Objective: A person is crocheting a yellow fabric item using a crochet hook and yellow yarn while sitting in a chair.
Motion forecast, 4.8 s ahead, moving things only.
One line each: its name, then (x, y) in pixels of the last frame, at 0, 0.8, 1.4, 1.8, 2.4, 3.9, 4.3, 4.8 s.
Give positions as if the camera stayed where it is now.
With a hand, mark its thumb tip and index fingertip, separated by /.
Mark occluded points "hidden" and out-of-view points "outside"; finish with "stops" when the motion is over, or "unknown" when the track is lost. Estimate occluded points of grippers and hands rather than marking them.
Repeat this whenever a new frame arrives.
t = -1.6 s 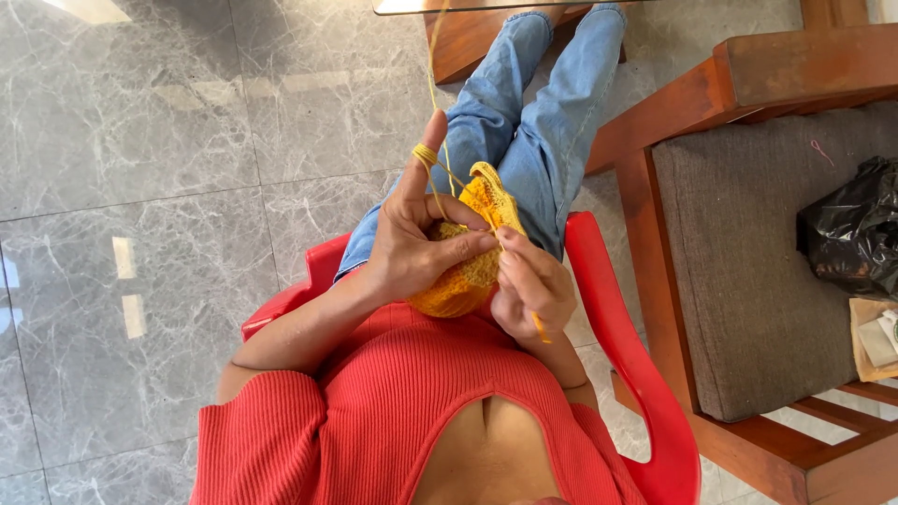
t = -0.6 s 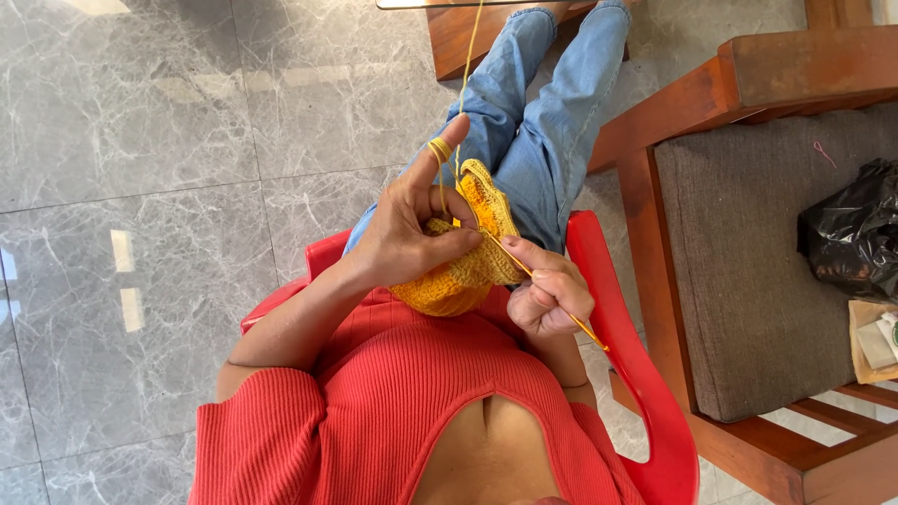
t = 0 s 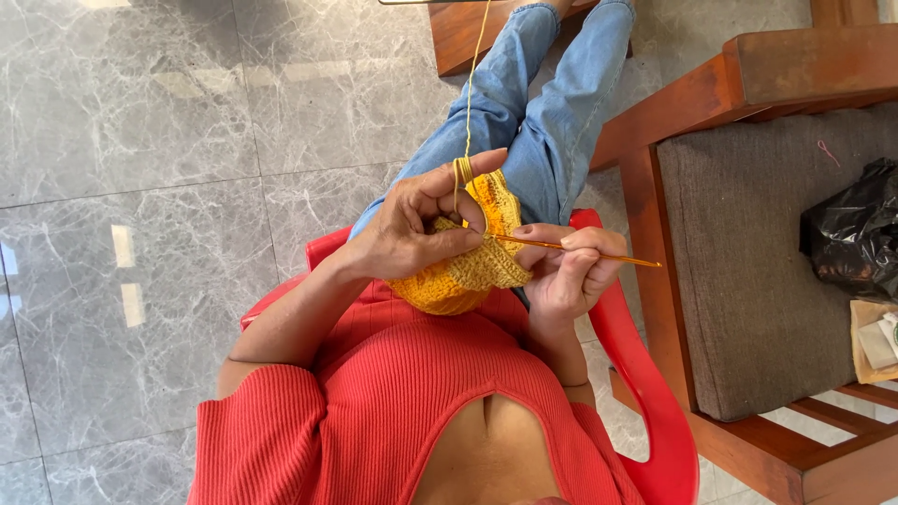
yellow crocheted piece: (459, 261) (464, 257) (455, 260) (457, 255) (450, 256) (442, 259) stops
orange metal crochet hook: (572, 250) (559, 235) (533, 248) (547, 249) (556, 258) (543, 245) (550, 237) (545, 232)
left hand: (480, 243)/(498, 154) (488, 230)/(484, 143) (495, 230)/(450, 114) (482, 220)/(456, 115) (477, 223)/(480, 148) (457, 237)/(495, 175) (450, 233)/(494, 179) (449, 234)/(493, 177)
right hand: (597, 252)/(576, 249) (592, 238)/(570, 233) (517, 244)/(510, 222) (555, 258)/(542, 238) (573, 270)/(560, 251) (567, 258)/(548, 245) (574, 241)/(550, 234) (572, 241)/(552, 233)

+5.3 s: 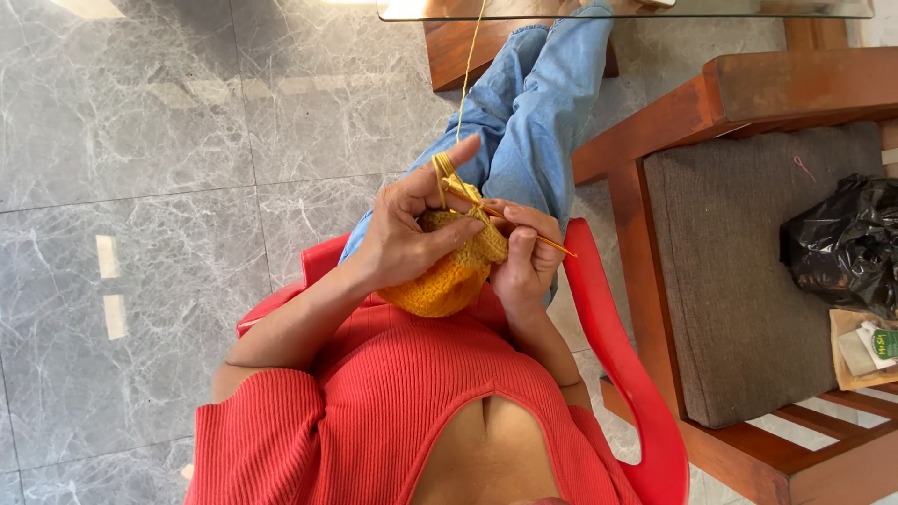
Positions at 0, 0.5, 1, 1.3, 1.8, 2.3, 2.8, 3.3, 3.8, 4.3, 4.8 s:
yellow crocheted piece: (445, 264) (593, 256) (577, 220) (563, 187) (591, 218) (554, 198) (566, 184) (571, 210) (583, 215) stops
orange metal crochet hook: (514, 223) (714, 263) (654, 135) (635, 81) (697, 148) (617, 131) (631, 124) (651, 146) (637, 167) (661, 160) (672, 162)
left hand: (489, 239)/(481, 146) (501, 225)/(473, 213) (543, 133)/(545, 116) (554, 163)/(537, 112) (568, 185)/(570, 146) (533, 125)/(519, 73) (581, 90)/(588, 10) (607, 152)/(589, 48) (613, 184)/(598, 81) (597, 181)/(609, 90) (587, 176)/(608, 93)
right hand: (528, 229)/(510, 217) (697, 250)/(661, 235) (668, 132)/(641, 128) (644, 73)/(620, 81) (716, 136)/(682, 144) (609, 128)/(608, 122) (623, 128)/(627, 108) (668, 152)/(655, 142) (626, 181)/(632, 161) (696, 153)/(671, 153) (698, 157)/(673, 157)

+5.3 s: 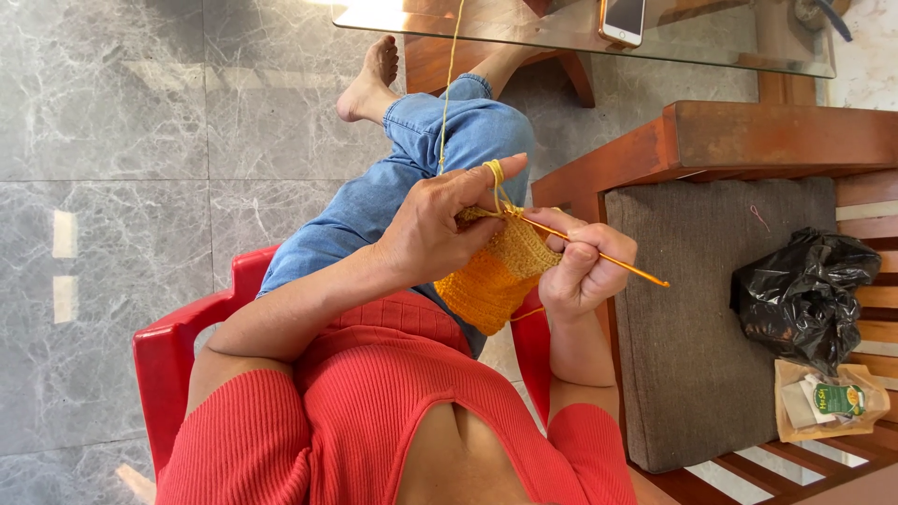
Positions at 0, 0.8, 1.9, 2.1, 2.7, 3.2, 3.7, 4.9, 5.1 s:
orange metal crochet hook: (584, 247) (590, 237) (549, 262) (540, 254) (543, 250) (558, 249) (552, 228) (583, 223) (586, 229)
left hand: (499, 221)/(519, 159) (496, 223)/(516, 154) (493, 214)/(513, 192) (491, 200)/(510, 142) (498, 198)/(490, 130) (524, 228)/(514, 144) (527, 228)/(485, 106) (496, 236)/(522, 159) (494, 235)/(523, 164)
right hand: (588, 244)/(575, 238) (594, 233)/(574, 227) (534, 257)/(534, 241) (524, 245)/(526, 233) (535, 252)/(536, 233) (562, 234)/(550, 238) (548, 227)/(547, 219) (609, 223)/(587, 218) (605, 228)/(585, 222)

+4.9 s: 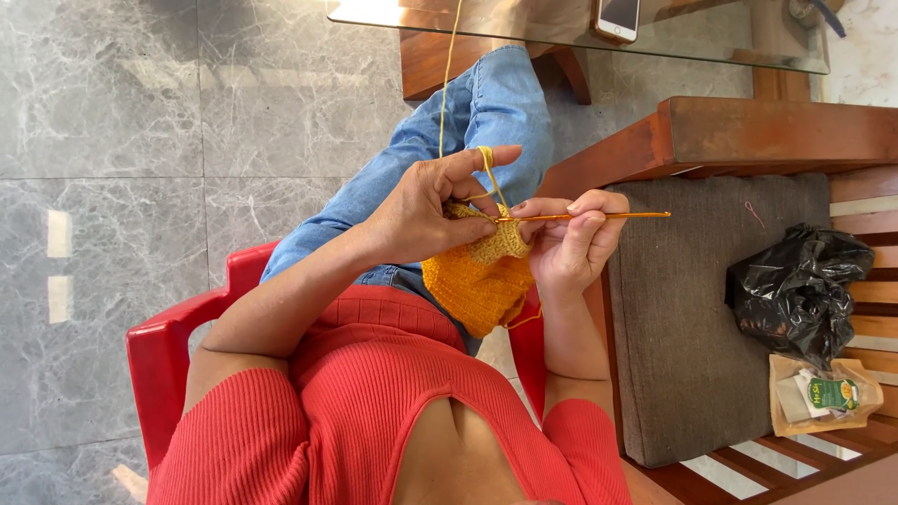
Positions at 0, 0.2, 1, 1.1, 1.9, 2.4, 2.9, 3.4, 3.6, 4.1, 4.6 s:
yellow crocheted piece: (478, 272) (481, 273) (481, 271) (481, 271) (480, 270) (481, 276) (481, 269) (491, 274) (504, 273) (497, 278) (488, 279)
orange metal crochet hook: (579, 216) (583, 222) (569, 226) (562, 234) (581, 213) (533, 237) (581, 256) (582, 226) (575, 234) (583, 253) (548, 243)
left hand: (492, 230)/(518, 151) (490, 229)/(519, 156) (481, 221)/(513, 177) (486, 211)/(507, 190) (482, 222)/(510, 171) (517, 232)/(515, 134) (504, 212)/(515, 169) (512, 233)/(515, 212) (492, 211)/(469, 206) (538, 256)/(551, 171) (538, 240)/(530, 147)
right hand: (605, 216)/(583, 212) (601, 221)/(581, 216) (575, 223)/(559, 221) (561, 223)/(534, 229) (596, 208)/(577, 208) (520, 250)/(520, 236) (598, 252)/(583, 247) (607, 225)/(580, 219) (602, 231)/(574, 229) (607, 263)/(583, 247) (537, 258)/(539, 238)

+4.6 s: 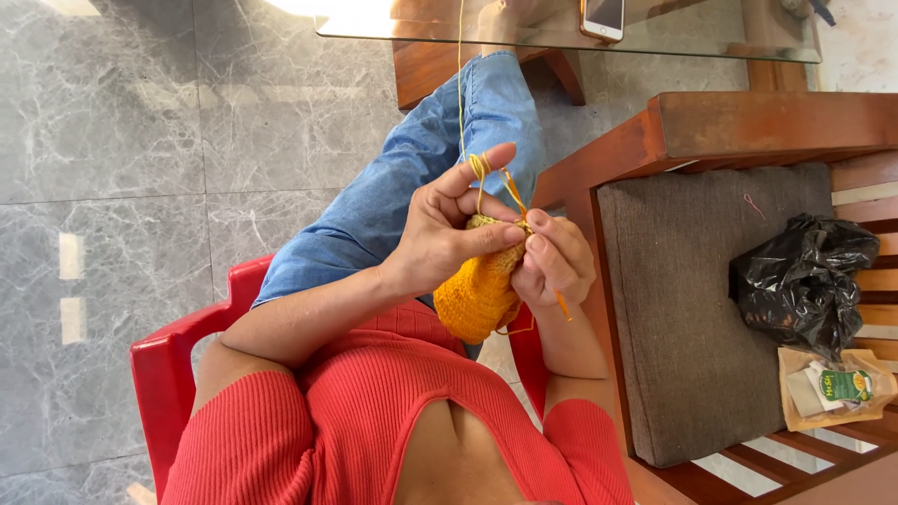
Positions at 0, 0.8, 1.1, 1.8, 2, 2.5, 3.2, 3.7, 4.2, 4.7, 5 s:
orange metal crochet hook: (537, 244) (591, 249) (577, 239) (521, 238) (554, 239) (578, 249) (581, 251) (566, 242) (561, 238) (579, 231) (579, 241)
left hand: (525, 241)/(513, 150) (497, 233)/(506, 196) (503, 238)/(507, 144) (510, 240)/(493, 128) (498, 236)/(481, 109) (490, 243)/(495, 118) (482, 249)/(523, 169) (508, 247)/(494, 118) (514, 252)/(519, 151) (489, 245)/(509, 170) (489, 241)/(515, 177)
right hand: (527, 259)/(528, 239) (609, 251)/(589, 246) (602, 243)/(572, 231) (512, 251)/(508, 239) (568, 248)/(548, 228) (594, 256)/(575, 240) (609, 259)/(584, 248) (577, 243)/(554, 234) (582, 245)/(564, 235) (609, 231)/(586, 224) (605, 240)/(581, 233)

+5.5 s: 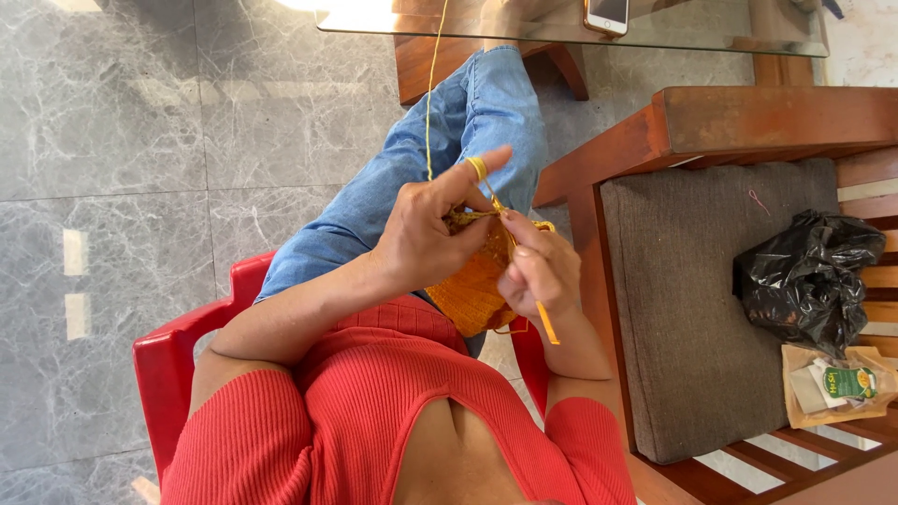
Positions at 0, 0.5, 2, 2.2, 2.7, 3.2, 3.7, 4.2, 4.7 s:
orange metal crochet hook: (523, 267) (551, 276) (571, 235) (583, 263) (599, 237) (596, 243) (583, 208) (584, 219) (590, 234)
left hand: (486, 211)/(506, 158) (493, 222)/(512, 145) (521, 236)/(509, 112) (516, 232)/(515, 118) (507, 248)/(540, 162) (504, 236)/(530, 175) (509, 238)/(535, 176) (515, 224)/(520, 143) (505, 226)/(525, 163)
right hand: (506, 272)/(519, 255) (543, 290)/(545, 269) (579, 235)/(575, 233) (590, 273)/(585, 259) (620, 232)/(599, 236) (613, 235)/(599, 235) (614, 202)/(594, 203) (612, 220)/(596, 215) (597, 236)/(581, 229)

